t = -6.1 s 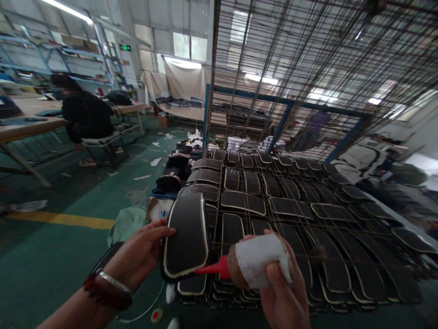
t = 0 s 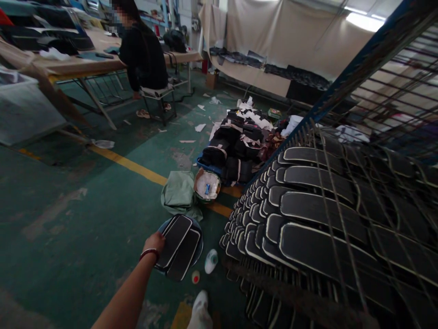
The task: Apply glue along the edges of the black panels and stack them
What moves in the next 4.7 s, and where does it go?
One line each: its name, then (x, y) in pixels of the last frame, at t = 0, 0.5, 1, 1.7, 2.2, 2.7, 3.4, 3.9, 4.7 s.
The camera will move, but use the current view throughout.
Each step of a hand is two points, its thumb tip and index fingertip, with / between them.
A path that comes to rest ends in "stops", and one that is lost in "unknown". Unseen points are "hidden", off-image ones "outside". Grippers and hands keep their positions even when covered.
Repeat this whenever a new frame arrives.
black panel with pale edging: (172, 241) (166, 244) (192, 300) hidden hidden hidden hidden hidden hidden
left hand: (167, 238)/(163, 239) (158, 239)/(157, 239) (174, 297)/(184, 272) unknown

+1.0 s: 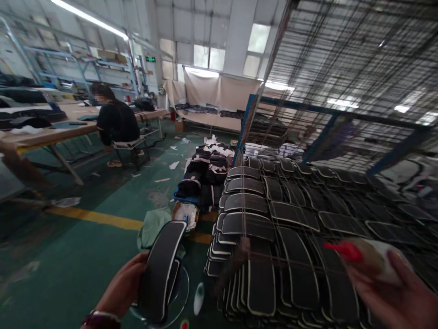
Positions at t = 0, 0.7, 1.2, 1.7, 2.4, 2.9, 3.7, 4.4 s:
glue bottle with red nozzle: (371, 260) outside outside outside (429, 275) (400, 257) (403, 296) outside
black panel with pale edging: (159, 269) outside (310, 328) (301, 316) (290, 300) (297, 297) (283, 310) (255, 288)
left hand: (148, 265)/(154, 256) (281, 305)/(281, 305) (288, 303)/(285, 303) unknown
right hand: (384, 252)/(367, 246) outside outside outside outside/(427, 248) outside/(403, 240) (435, 287)/(405, 264) outside/(413, 284)

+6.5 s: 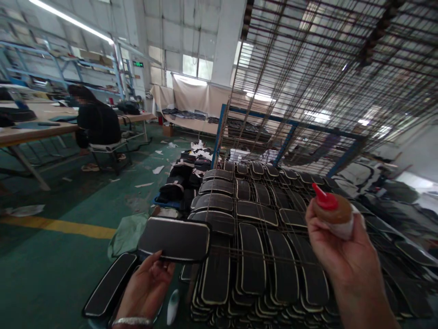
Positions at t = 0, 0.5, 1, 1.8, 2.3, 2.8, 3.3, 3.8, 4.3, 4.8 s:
glue bottle with red nozzle: (333, 214) (242, 276) (251, 269) (278, 265) (305, 236) (301, 238) (293, 251) (282, 264) (284, 284) (292, 303)
black panel with pale edging: (174, 239) (220, 229) (213, 242) (213, 267) hidden hidden hidden (209, 286) (205, 294) (196, 281)
left hand: (164, 253)/(159, 249) (218, 242)/(217, 239) (209, 278)/(204, 263) (198, 290)/(207, 250) unknown
right hand: (346, 214)/(333, 201) (262, 262)/(244, 254) (269, 252)/(251, 246) (292, 243)/(272, 239) (322, 229)/(313, 219) (319, 231)/(309, 225) (309, 242)/(301, 237) (299, 256)/(292, 247) (304, 277)/(293, 253) (319, 309)/(298, 263)

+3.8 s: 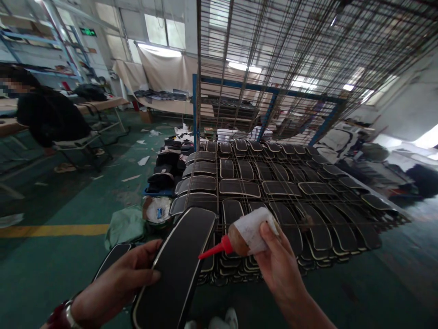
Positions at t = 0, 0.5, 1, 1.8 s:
glue bottle with red nozzle: (250, 233) (246, 251) (250, 268) (237, 256)
black panel with pale edging: (177, 265) (173, 273) (164, 264) (163, 259)
left hand: (167, 274)/(180, 250) (166, 268)/(175, 245) (161, 260)/(167, 240) (162, 257)/(164, 239)
right hand: (264, 223)/(261, 216) (263, 243)/(258, 222) (271, 270)/(261, 230) (252, 246)/(251, 226)

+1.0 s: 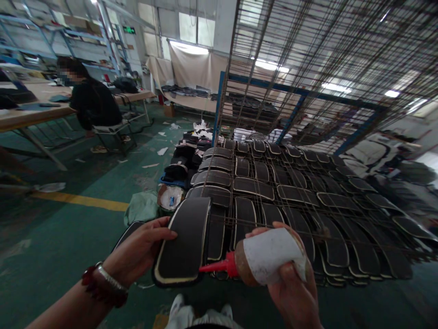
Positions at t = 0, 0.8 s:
glue bottle with red nozzle: (266, 257) (251, 246)
right hand: (289, 261)/(279, 226) (269, 239)/(268, 222)

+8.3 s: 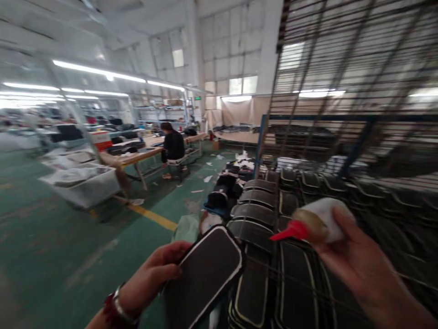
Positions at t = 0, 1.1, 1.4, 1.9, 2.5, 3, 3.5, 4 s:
glue bottle with red nozzle: (318, 223) (333, 257) (337, 264) (339, 260) (325, 252) (301, 262) (285, 281) (269, 297)
black panel with pale edging: (202, 276) (223, 305) (222, 299) (224, 276) (228, 268) (219, 276) (209, 287) (202, 279)
left hand: (183, 275)/(195, 252) (200, 286)/(216, 274) (201, 278)/(219, 270) (203, 264)/(214, 249) (219, 273)/(221, 252) (217, 266)/(220, 249) (211, 259)/(213, 247) (202, 253)/(204, 242)
right hand: (338, 210)/(327, 207) (358, 247)/(341, 224) (360, 252)/(342, 229) (364, 247)/(345, 234) (348, 243)/(339, 236) (320, 254)/(317, 241) (303, 274)/(298, 250) (283, 292)/(278, 257)

